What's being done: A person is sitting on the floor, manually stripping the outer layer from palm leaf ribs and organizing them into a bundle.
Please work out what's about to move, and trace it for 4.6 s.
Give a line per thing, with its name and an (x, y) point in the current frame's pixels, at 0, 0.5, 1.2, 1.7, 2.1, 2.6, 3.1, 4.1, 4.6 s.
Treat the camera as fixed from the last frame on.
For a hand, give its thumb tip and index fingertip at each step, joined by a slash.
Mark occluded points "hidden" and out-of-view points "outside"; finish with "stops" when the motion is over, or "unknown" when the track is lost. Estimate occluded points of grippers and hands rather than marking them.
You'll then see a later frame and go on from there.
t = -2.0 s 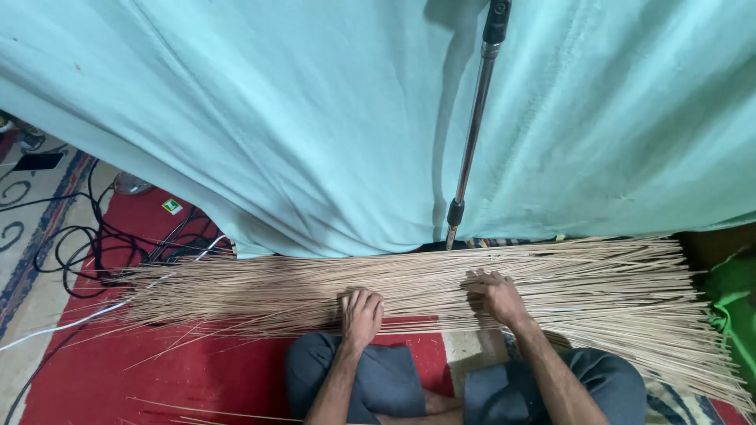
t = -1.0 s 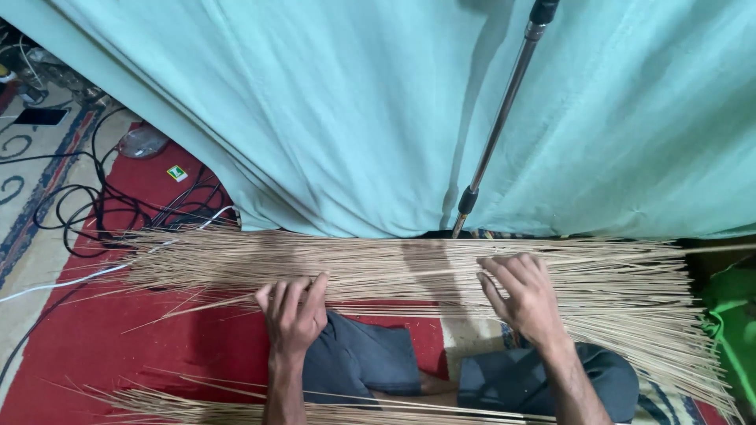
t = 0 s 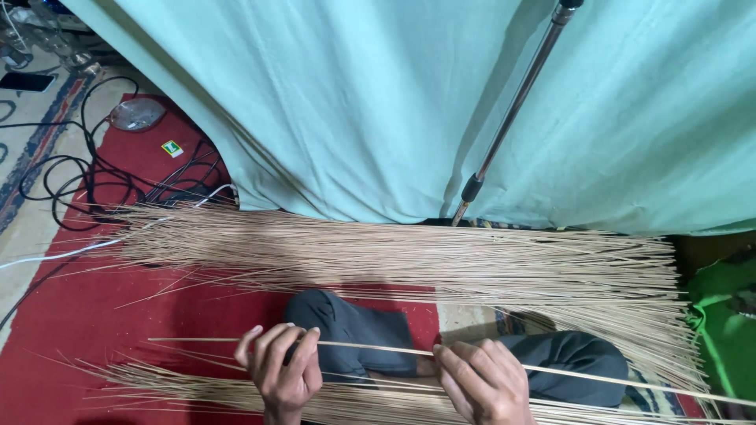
thin palm leaf rib: (461, 357) (457, 364) (424, 361) (410, 346) (413, 354) (389, 349) (351, 345) (292, 343) (309, 341)
left hand: (311, 337)/(319, 332) (410, 355)/(413, 348) (431, 363)/(429, 358) (383, 347)/(377, 336) (434, 357)/(430, 351) (432, 359)/(428, 346) (396, 346)/(390, 346) (445, 356)/(436, 345) (409, 347)/(397, 339)
right hand: (437, 365)/(438, 351) (423, 369)/(423, 353) (442, 377)/(440, 362) (477, 361)/(479, 349) (451, 368)/(450, 355) (462, 363)/(461, 348) (490, 360)/(492, 345) (460, 363)/(459, 348) (502, 356)/(498, 337)

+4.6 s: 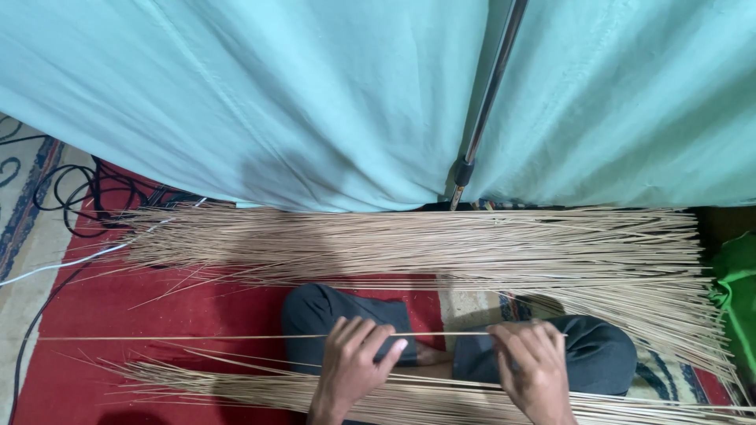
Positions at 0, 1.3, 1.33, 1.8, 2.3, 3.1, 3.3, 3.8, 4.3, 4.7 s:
thin palm leaf rib: (301, 336) (375, 332) (381, 330) (428, 341) (432, 329) (463, 336) (464, 345) (450, 357) hidden hidden
left hand: (402, 340)/(390, 332) (437, 341)/(428, 333) (431, 340)/(423, 330) (431, 341)/(423, 338) (403, 325)/(391, 323) (380, 327)/(373, 324) (388, 340)/(383, 333) (370, 353)/(377, 349) (379, 369)/(385, 367) (377, 370)/(382, 359)
right hand: (497, 347)/(493, 328) (478, 350)/(475, 339) (484, 349)/(481, 337) (464, 353)/(461, 340) (492, 344)/(490, 334) (500, 351)/(502, 341) (482, 355)/(481, 348) (472, 367)/(470, 361) (475, 386)/(466, 373) (478, 378)/(467, 372)

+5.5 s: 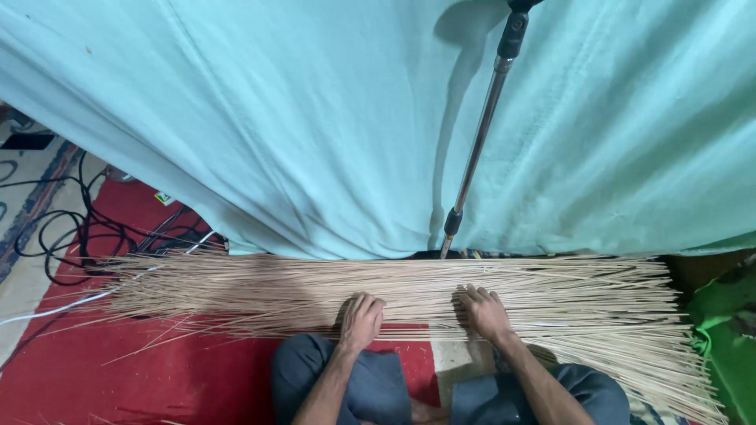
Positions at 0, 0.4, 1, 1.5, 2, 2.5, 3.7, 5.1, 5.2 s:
thin palm leaf rib: hidden hidden (473, 296) (459, 374) (438, 398) (430, 389) (393, 396) (303, 402) (298, 400)
left hand: (382, 308)/(385, 304) (379, 313)/(382, 308) (340, 306)/(344, 295) (272, 355)/(277, 343) (310, 404)/(302, 377) (306, 407)/(308, 395) (387, 404)/(392, 390) (412, 415)/(416, 405) (403, 409)/(407, 401)
right hand: (464, 303)/(460, 300) (462, 314)/(460, 291) (530, 303)/(512, 283) (495, 388)/(507, 363) (428, 411)/(421, 392) (452, 399)/(450, 379) (448, 407)/(445, 392) (446, 422)/(444, 409) (451, 421)/(450, 407)

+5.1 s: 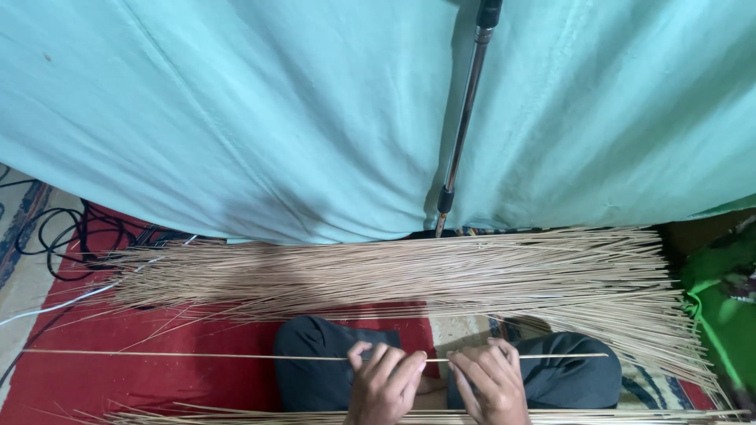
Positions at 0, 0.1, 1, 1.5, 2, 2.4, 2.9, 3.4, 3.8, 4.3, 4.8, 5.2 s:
thin palm leaf rib: (317, 358) (313, 356) (280, 353) (265, 384) (277, 372) (301, 357) (325, 353) (403, 363) (446, 355) (436, 405) hidden hidden
left hand: (419, 364)/(423, 354) (411, 359)/(414, 352) (395, 358)/(394, 345) (421, 368)/(417, 365) (426, 360)/(421, 358) (401, 355)/(401, 353) (402, 352)/(402, 347) (419, 365)/(418, 361) (383, 362)/(383, 359) (367, 410)/(366, 412) (371, 421)/(379, 396) outside
right hand: (452, 370)/(450, 358) (456, 369)/(455, 356) (476, 366)/(467, 348) (459, 373)/(453, 360) (461, 368)/(457, 352) (490, 359)/(488, 347) (488, 355)/(488, 342) (461, 374)/(458, 362) (498, 366)/(497, 351) (483, 413)/(485, 409) outside/(472, 392) outside

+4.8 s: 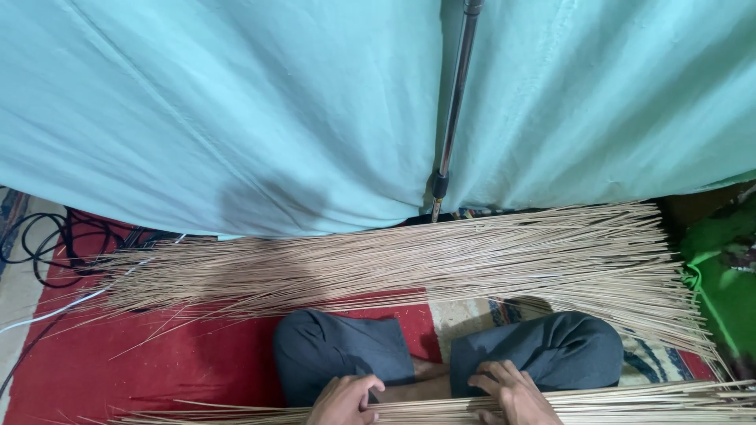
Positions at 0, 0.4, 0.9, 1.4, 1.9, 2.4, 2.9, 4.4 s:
small bundle of palm leaf ribs: (431, 413) (431, 419) (409, 413) stops
left hand: (373, 415)/(380, 390) (371, 423)/(375, 420) (380, 399)/(386, 382) (384, 266)/(389, 259) (386, 265)/(386, 266) (383, 270)/(383, 270) (377, 267)/(378, 266) (354, 310)/(355, 303)
right hand: (481, 415)/(473, 382) (481, 415)/(474, 414) (486, 423)/(458, 385) (455, 263)/(449, 248) (455, 263)/(449, 254) (475, 248)/(469, 243) (478, 255)/(467, 246) (421, 305)/(408, 294)

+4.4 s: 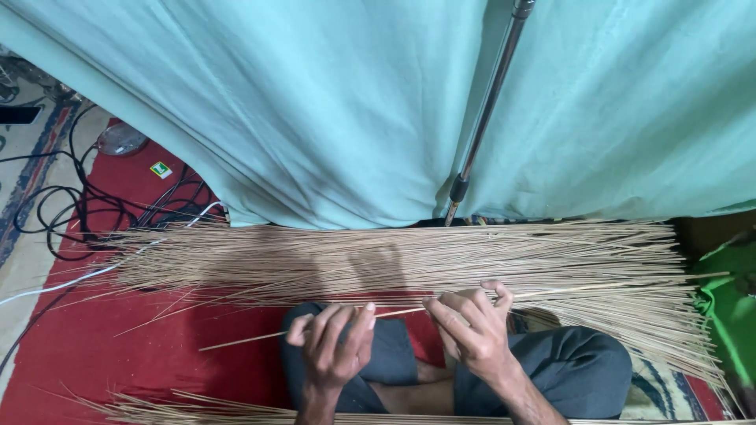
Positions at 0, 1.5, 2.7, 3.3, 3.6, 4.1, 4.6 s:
thin palm leaf rib: (463, 303) (432, 314) (398, 308) (385, 314) (369, 310) (354, 310) (342, 315)
left hand: (368, 311)/(370, 304) (349, 328)/(348, 318) (354, 310)/(363, 308) (391, 312)/(400, 309) (391, 309)/(391, 297) (381, 304)/(388, 303) (407, 313)/(417, 305)
right hand: (437, 311)/(426, 299) (440, 319)/(431, 309) (470, 306)/(468, 298) (450, 316)/(447, 307) (471, 304)/(467, 298) (476, 304)/(475, 298) (450, 316)/(448, 306)

